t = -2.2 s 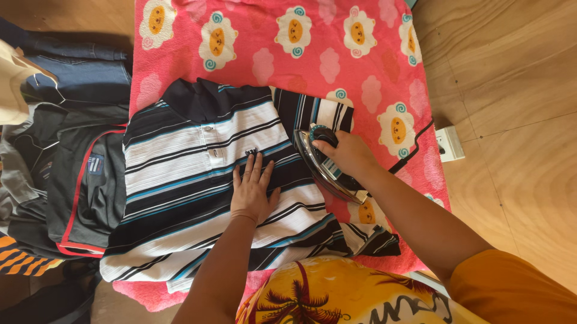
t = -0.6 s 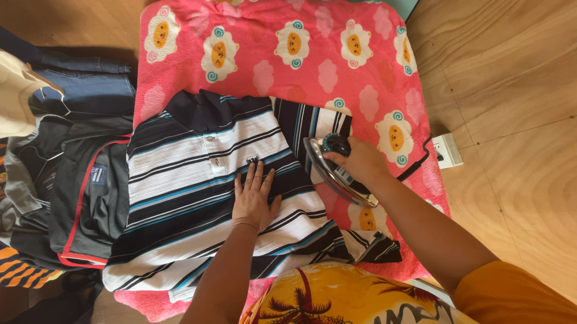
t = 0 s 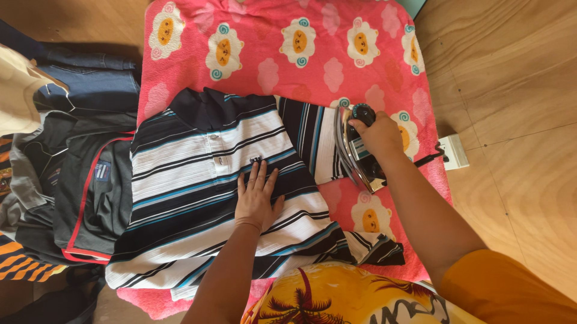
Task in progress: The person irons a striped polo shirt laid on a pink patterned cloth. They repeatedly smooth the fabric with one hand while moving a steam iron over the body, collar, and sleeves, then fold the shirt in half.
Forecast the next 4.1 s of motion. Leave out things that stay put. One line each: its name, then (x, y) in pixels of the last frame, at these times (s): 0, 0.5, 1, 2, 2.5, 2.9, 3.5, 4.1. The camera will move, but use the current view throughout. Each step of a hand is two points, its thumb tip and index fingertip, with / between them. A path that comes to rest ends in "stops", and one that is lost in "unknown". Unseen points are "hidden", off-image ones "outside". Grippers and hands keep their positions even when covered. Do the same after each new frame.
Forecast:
black and chrome clothes iron: (359, 148) (352, 149) (344, 160) (337, 152) (347, 168) (361, 133) (359, 137) (339, 160)
right hand: (351, 123)/(374, 122) (345, 122)/(367, 119) (338, 135)/(360, 131) (331, 126)/(352, 123) (341, 144)/(361, 140) (358, 106)/(378, 101) (356, 107)/(377, 104) (336, 135)/(355, 128)

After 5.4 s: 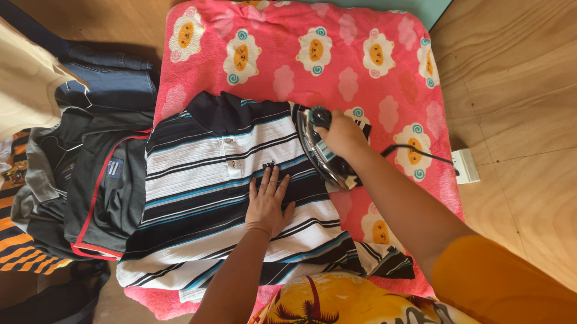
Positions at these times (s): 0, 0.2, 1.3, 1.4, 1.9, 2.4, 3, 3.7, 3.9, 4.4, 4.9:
black and chrome clothes iron: (325, 148) (319, 133) (350, 143) (356, 135) (392, 97) (398, 96) stops
navy, white and teal striped polo shirt: (248, 196) (248, 196) (248, 196) (248, 196) (257, 192) (254, 189) (253, 190) (271, 199) (270, 196) (275, 202) (276, 203)
left hand: (293, 203)/(287, 174) (294, 203)/(287, 175) (235, 144)/(210, 124) (224, 140)/(194, 121) (208, 133)/(182, 108) (167, 119)/(159, 114) (329, 208)/(340, 207) (359, 241)/(372, 238) (334, 208)/(348, 200) (283, 120)/(290, 102) (283, 115)/(278, 106)
right hand: (317, 129)/(334, 120) (308, 115)/(323, 105) (341, 125)/(352, 112) (347, 117)/(360, 105) (385, 85)/(401, 73) (359, 133)/(367, 116) (372, 130)/(385, 122) (405, 160)/(420, 151) (398, 154)/(406, 145) (354, 130)/(354, 121) (352, 127)/(353, 125)

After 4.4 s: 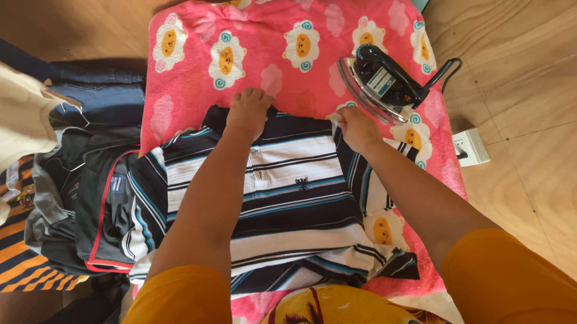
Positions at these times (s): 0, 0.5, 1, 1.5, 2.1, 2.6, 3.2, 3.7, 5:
black and chrome clothes iron: (380, 84) (380, 84) (385, 87) (380, 84) (306, 140) (303, 143) (311, 157) (317, 149) (285, 126)
left hand: (266, 120)/(272, 100) (266, 114)/(261, 105) (257, 144)/(246, 123) (267, 199)/(258, 169) (264, 201)/(250, 172) (262, 202)/(252, 177) (262, 203)/(252, 177) (261, 203)/(251, 177) (261, 204)/(246, 173)
right hand: (341, 124)/(340, 114) (338, 121)/(340, 118) (371, 77)/(382, 56) (370, 66)/(384, 65) (319, 149)/(310, 146) (314, 148)/(310, 147) (325, 162)/(323, 164) (337, 156)/(329, 158) (294, 127)/(284, 128)

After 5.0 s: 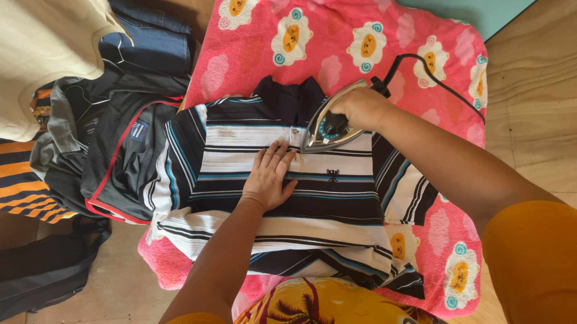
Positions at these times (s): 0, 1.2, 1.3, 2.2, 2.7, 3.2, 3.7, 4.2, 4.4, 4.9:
black and chrome clothes iron: (338, 117) (348, 125) (340, 135) (409, 95) (417, 98) (417, 98) (417, 98) (417, 98) (417, 98) (411, 97)
navy, white and teal striped polo shirt: (288, 189) (288, 189) (288, 189) (288, 189) (288, 189) (287, 192) (330, 200) (355, 208) (361, 211) (357, 209)
left hand: (295, 183)/(292, 149) (295, 184)/(291, 151) (294, 183)/(291, 151) (296, 183)/(294, 149) (301, 191)/(299, 160) (326, 253)/(332, 235) (365, 257)/(364, 252) (423, 270)/(420, 264) (358, 200)/(361, 191) (243, 143)/(225, 125)
right hand: (348, 120)/(339, 118) (356, 134)/(351, 133) (352, 143)/(348, 143) (404, 100)/(408, 80) (405, 113)/(424, 106) (375, 147)/(387, 142) (436, 166)/(447, 159) (456, 175)/(467, 163) (450, 147)/(465, 130) (417, 92)/(422, 76)

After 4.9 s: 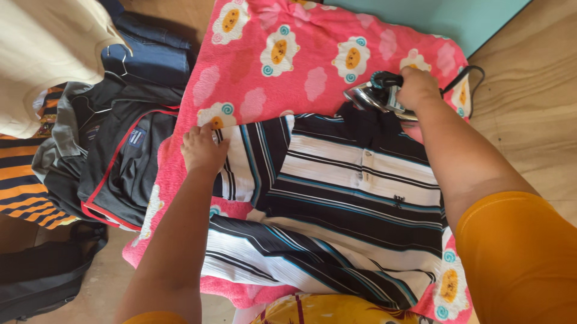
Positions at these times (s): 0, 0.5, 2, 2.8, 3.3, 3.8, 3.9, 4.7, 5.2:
black and chrome clothes iron: (392, 97) (406, 86) (324, 167) (315, 171) (295, 165) (266, 143) (267, 141) (258, 171) (261, 162)
navy, white and teal striped polo shirt: (338, 207) (336, 210) (334, 221) (331, 218) (339, 217) stops
left hand: (227, 142)/(210, 124) (218, 138)/(209, 135) (272, 138)/(268, 123) (213, 151)/(202, 143) (226, 199)/(210, 184) (224, 208)/(217, 204) (226, 212)/(219, 208) (219, 217)/(213, 214) (224, 215)/(221, 210)
right hand: (398, 93)/(403, 77) (403, 73)/(419, 67) (319, 151)/(337, 156) (307, 153)/(326, 156) (288, 164)/(297, 149) (286, 143)/(277, 143) (285, 143)/(277, 143) (275, 178)/(273, 179) (277, 168)/(273, 168)

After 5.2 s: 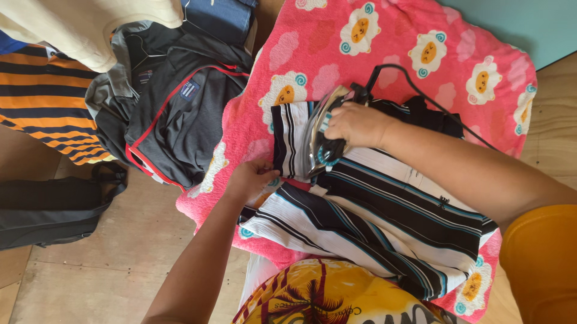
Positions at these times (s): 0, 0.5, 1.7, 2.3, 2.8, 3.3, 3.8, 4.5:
black and chrome clothes iron: (331, 130) (318, 128) (296, 125) (289, 113) (301, 112) (368, 164) (354, 170) (350, 170)
left hand: (278, 175)/(272, 170) (270, 175)/(266, 173) (262, 165)/(259, 171) (257, 164)/(256, 171) (264, 171)/(262, 172) (291, 155)/(278, 153) (290, 147)/(279, 145) (289, 150)/(279, 145)
right hand: (342, 140)/(339, 139) (330, 136)/(326, 135) (306, 134)/(309, 134) (295, 120)/(294, 122) (311, 120)/(305, 119) (369, 166)/(357, 149) (357, 176)/(354, 165) (345, 176)/(340, 160)

